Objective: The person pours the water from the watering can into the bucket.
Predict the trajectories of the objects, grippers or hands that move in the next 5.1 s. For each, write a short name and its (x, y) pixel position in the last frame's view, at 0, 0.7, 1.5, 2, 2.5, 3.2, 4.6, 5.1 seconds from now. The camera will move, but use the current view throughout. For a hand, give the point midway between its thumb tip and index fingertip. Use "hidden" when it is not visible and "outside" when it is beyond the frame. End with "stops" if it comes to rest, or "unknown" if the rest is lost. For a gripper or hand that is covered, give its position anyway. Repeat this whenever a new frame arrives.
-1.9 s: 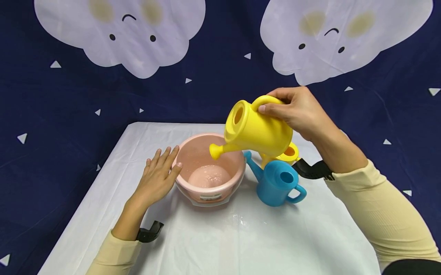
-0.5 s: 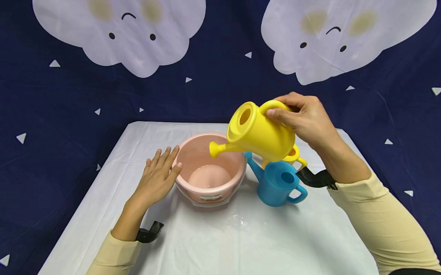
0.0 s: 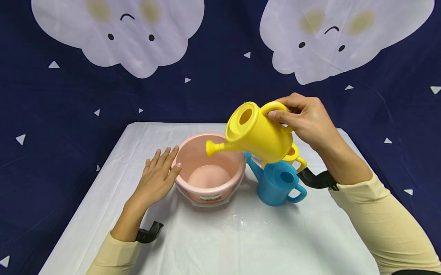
yellow watering can: (260, 133) (265, 137) (267, 140) (271, 142) (273, 147) (276, 156) (273, 174) (271, 181)
right hand: (269, 110) (282, 115) (291, 120) (297, 126) (302, 134) (307, 146) (303, 171) (302, 179)

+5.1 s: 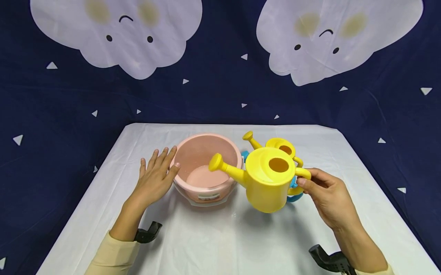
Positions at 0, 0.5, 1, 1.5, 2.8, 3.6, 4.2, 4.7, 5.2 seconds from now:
yellow watering can: (268, 180) (265, 186) (266, 189) (264, 198) (261, 220) (263, 218) stops
right hand: (298, 177) (295, 184) (294, 188) (292, 200) (286, 219) (287, 219) stops

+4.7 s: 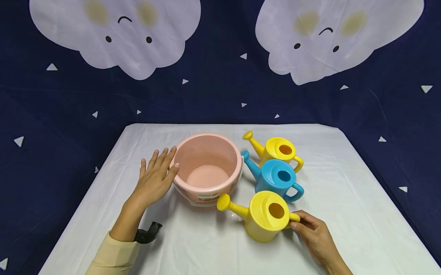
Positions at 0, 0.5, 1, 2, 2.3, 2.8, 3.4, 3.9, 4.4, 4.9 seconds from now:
right hand: (290, 219) (290, 218) (300, 210) (307, 203) (307, 201) (305, 199) (301, 195) (298, 192) (294, 190) (294, 188)

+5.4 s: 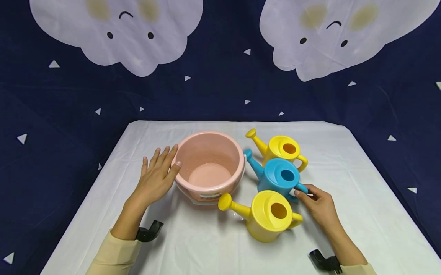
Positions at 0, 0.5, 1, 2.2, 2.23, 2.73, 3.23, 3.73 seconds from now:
blue watering can: (279, 179) (280, 179) (282, 181) (285, 182) (285, 182) (286, 183) (290, 182) (293, 180)
right hand: (297, 189) (298, 189) (301, 189) (304, 188) (304, 188) (306, 188) (311, 184) (315, 182)

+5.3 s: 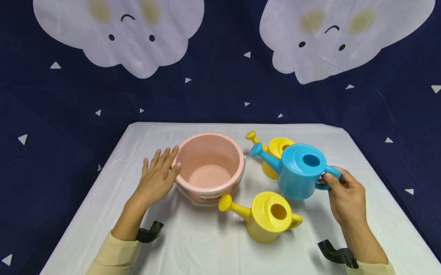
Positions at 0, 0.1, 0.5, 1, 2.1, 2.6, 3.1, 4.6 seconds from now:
blue watering can: (301, 171) (301, 170) (301, 167) (299, 165) (294, 159) (291, 158) (286, 155) (279, 151)
right hand: (325, 171) (326, 170) (326, 166) (324, 163) (320, 156) (318, 154) (314, 149) (306, 144)

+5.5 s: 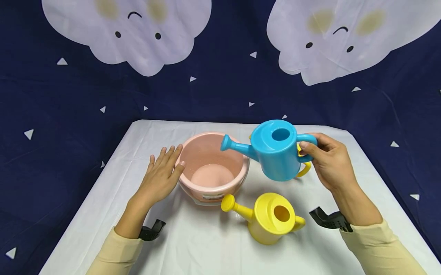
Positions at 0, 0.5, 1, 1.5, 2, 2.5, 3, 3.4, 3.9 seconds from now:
blue watering can: (277, 150) (276, 150) (274, 149) (272, 145) (271, 145) (269, 145) (269, 144) (269, 140) (267, 137)
right hand: (302, 142) (301, 140) (298, 136) (295, 133) (295, 132) (294, 132) (292, 129) (291, 124) (289, 120)

